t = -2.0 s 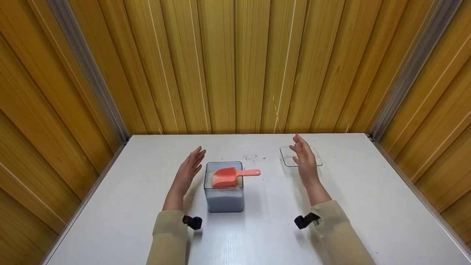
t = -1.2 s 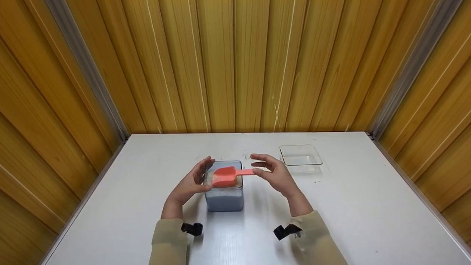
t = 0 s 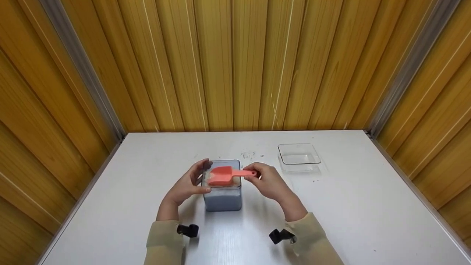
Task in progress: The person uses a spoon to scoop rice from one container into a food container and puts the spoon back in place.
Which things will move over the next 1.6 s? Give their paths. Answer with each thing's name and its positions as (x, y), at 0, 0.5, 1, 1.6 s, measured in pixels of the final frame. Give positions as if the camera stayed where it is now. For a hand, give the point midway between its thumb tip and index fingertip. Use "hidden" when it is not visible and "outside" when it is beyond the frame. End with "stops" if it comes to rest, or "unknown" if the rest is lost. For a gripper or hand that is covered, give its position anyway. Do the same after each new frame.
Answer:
right hand: (248, 177) (249, 174) (251, 167) (251, 165)

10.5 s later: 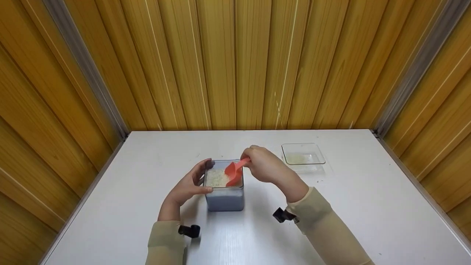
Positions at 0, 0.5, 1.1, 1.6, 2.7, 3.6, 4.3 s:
coral-red plastic scoop: (235, 170) (234, 173) (230, 173) (229, 174) (240, 168) (274, 152) (312, 147)
right hand: (247, 167) (250, 171) (247, 172) (247, 173) (257, 171) (293, 156) (330, 151)

